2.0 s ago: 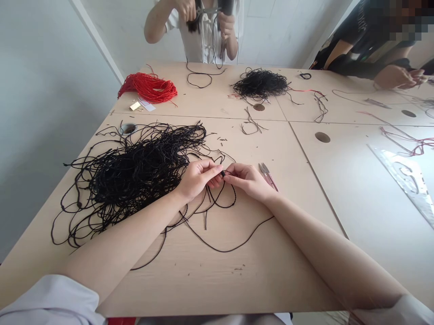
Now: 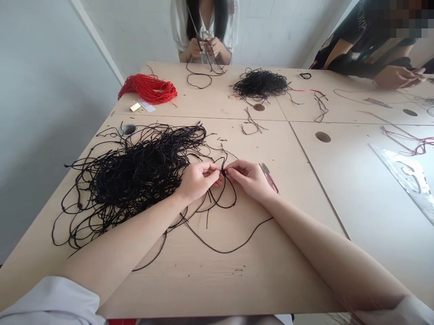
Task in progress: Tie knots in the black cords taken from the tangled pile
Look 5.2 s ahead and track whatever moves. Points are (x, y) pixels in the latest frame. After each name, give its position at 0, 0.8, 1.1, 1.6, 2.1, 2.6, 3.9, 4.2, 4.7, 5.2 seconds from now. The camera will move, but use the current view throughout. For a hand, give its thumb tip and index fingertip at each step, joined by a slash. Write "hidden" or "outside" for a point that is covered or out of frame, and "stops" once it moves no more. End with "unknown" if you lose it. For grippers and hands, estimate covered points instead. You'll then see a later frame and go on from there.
black knotted cord: (224, 172) (223, 170) (224, 166) (241, 157) (268, 194) hidden hidden hidden hidden hidden
left hand: (223, 172)/(223, 172) (224, 168)/(221, 174) (222, 164)/(223, 171) (230, 165)/(226, 147) (254, 205)/(263, 194) unknown
right hand: (230, 170)/(226, 173) (233, 167)/(230, 162) (226, 174)/(228, 167) (249, 161)/(245, 156) (269, 199)/(272, 198) unknown

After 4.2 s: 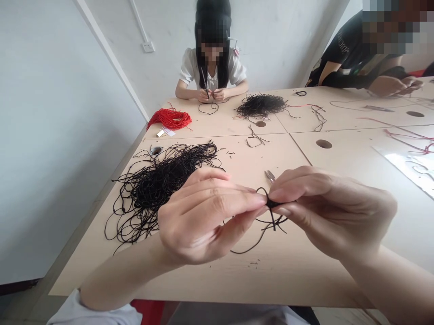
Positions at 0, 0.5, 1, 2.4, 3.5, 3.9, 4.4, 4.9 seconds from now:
black knotted cord: (271, 204) (268, 206) (270, 198) (259, 178) (236, 186) (237, 188) (239, 190) (245, 198)
left hand: (261, 207)/(278, 211) (258, 207)/(274, 212) (256, 204)/(264, 199) (247, 185)/(245, 207) (249, 199)/(243, 191) (250, 200)/(245, 193) (251, 183)/(246, 195) (258, 193)/(251, 205)
right hand: (272, 206)/(272, 203) (267, 208)/(266, 206) (267, 206)/(268, 193) (267, 187)/(270, 178) (243, 175)/(235, 184) (243, 173)/(235, 181) (249, 168)/(249, 176) (264, 151)/(264, 161)

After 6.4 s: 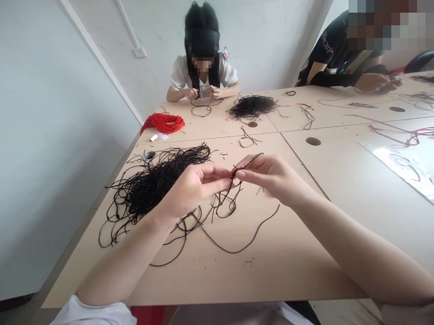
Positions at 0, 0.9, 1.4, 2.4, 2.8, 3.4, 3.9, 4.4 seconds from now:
black knotted cord: (232, 180) (231, 181) (236, 184) (238, 186) (235, 186) (226, 181) (225, 193) (224, 192)
left hand: (235, 180)/(237, 178) (235, 177)/(242, 186) (239, 176)/(244, 192) (245, 187)/(247, 194) (235, 192)/(236, 201) (220, 183)/(217, 193) (221, 193)/(223, 203) (219, 191)/(217, 201)
right hand: (236, 177)/(234, 176) (236, 170)/(237, 179) (239, 170)/(236, 177) (243, 164)/(243, 177) (244, 159)/(241, 167) (238, 164)/(241, 190) (227, 193)/(226, 208) (227, 191)/(229, 209)

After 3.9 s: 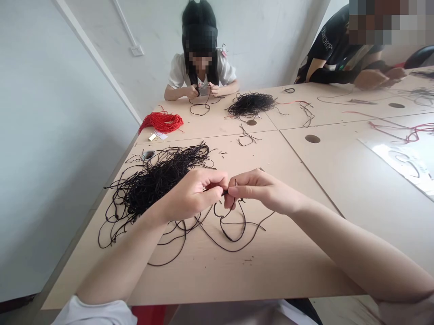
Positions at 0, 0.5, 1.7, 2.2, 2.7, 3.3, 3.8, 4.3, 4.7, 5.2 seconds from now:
black knotted cord: (225, 192) (225, 191) (227, 174) (223, 179) (225, 175) (226, 177) (219, 177) (222, 171) stops
left hand: (221, 192)/(223, 202) (219, 190)/(217, 200) (234, 170)/(241, 175) (223, 162)/(228, 167) (233, 172)/(237, 171) (233, 175)/(239, 176) (222, 162)/(225, 166) (217, 157)/(233, 166) (226, 167)/(228, 172) (224, 168)/(228, 169)
right hand: (227, 191)/(226, 207) (227, 190)/(229, 208) (231, 185)/(232, 199) (228, 201)/(236, 217) (228, 186)/(225, 196) (233, 194)/(249, 205) (243, 160)/(246, 182) (231, 169)/(223, 170) (235, 168)/(237, 173) (236, 168)/(233, 173)

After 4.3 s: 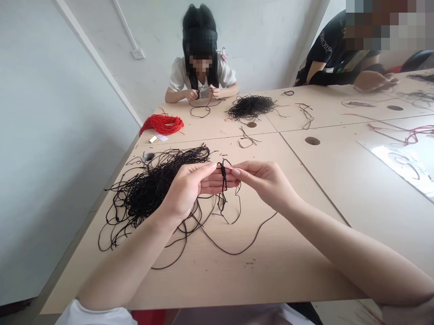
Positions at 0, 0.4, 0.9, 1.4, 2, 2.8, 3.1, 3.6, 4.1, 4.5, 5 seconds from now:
black knotted cord: (223, 173) (223, 176) (225, 174) (231, 182) (232, 193) (227, 186) (225, 179) (226, 182) (234, 192) stops
red-handled thread snips: (268, 182) (268, 182) (268, 182) (268, 182) (268, 182) (268, 182) (263, 172) (263, 144) (251, 181) (245, 182) (246, 182)
left hand: (219, 159)/(234, 168) (228, 169)/(229, 174) (225, 171)/(230, 172) (223, 181)/(229, 181) (239, 186)/(232, 175) (225, 180)/(227, 170) (227, 185)/(226, 164) (228, 185)/(228, 160) (233, 195)/(238, 167) (237, 199)/(241, 171) (235, 195)/(238, 166)
right hand: (232, 172)/(225, 172) (236, 170)/(238, 175) (237, 170)/(234, 175) (242, 178)/(239, 181) (239, 183)/(240, 189) (263, 167)/(268, 174) (275, 187)/(267, 189) (267, 140)/(264, 159) (242, 173)/(256, 201) (238, 178)/(254, 201) (239, 177)/(252, 202)

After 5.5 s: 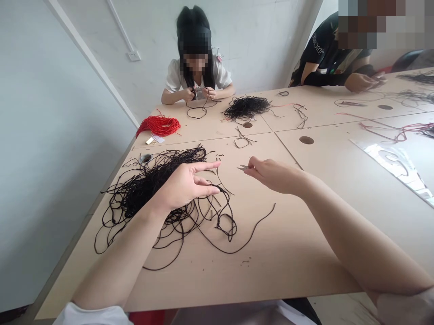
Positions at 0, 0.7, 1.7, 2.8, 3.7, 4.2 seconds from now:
black knotted cord: (220, 189) (217, 192) (227, 180) (224, 184) stops
red-handled thread snips: (247, 169) (253, 193) (253, 193) (253, 193) (247, 180) (246, 149)
left hand: (221, 192)/(220, 164) (218, 192)/(217, 179) (224, 183)/(224, 179) (227, 182)/(226, 187) (223, 176)/(219, 178) (226, 179)/(226, 178)
right hand: (246, 169)/(254, 174) (246, 175)/(250, 182) (231, 176)/(232, 181) (232, 179)/(232, 183) (249, 193)/(248, 188) (247, 149)/(255, 162)

